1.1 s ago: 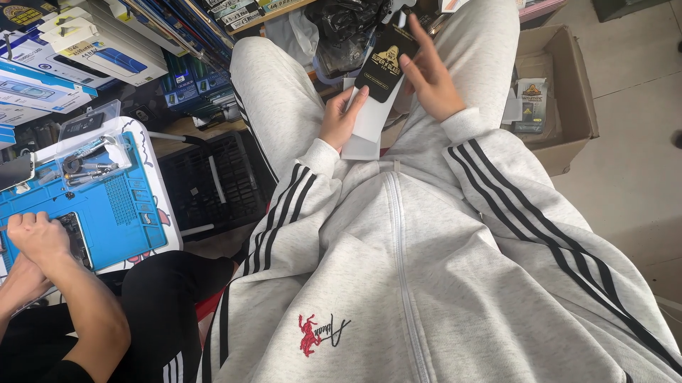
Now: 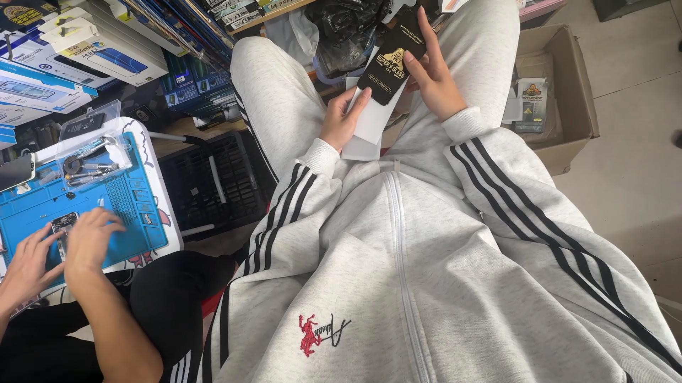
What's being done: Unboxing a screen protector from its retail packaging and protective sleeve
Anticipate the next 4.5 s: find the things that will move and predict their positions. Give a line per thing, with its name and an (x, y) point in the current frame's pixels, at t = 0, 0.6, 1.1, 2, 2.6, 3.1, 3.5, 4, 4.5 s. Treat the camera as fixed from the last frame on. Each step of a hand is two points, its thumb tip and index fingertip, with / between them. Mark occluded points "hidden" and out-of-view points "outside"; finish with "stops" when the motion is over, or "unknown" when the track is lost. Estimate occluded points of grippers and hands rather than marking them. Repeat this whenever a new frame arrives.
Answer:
black screen protector with gold logo: (393, 56) (394, 55) (396, 58) (395, 58) (392, 55) (385, 52) (382, 49) (391, 57) (378, 49)
left hand: (367, 93)/(377, 99) (366, 93)/(374, 96) (369, 95)/(376, 97) (369, 93)/(376, 96) (364, 92)/(372, 94) (359, 91)/(366, 97) (359, 85)/(365, 94) (363, 92)/(371, 96) (353, 87)/(361, 89)
right hand: (406, 56)/(424, 11) (388, 85)/(374, 62) (386, 85)/(382, 44) (397, 68)/(413, 17) (390, 81)/(394, 32) (381, 104)/(373, 59) (381, 99)/(368, 89) (398, 67)/(423, 13) (379, 110)/(362, 89)

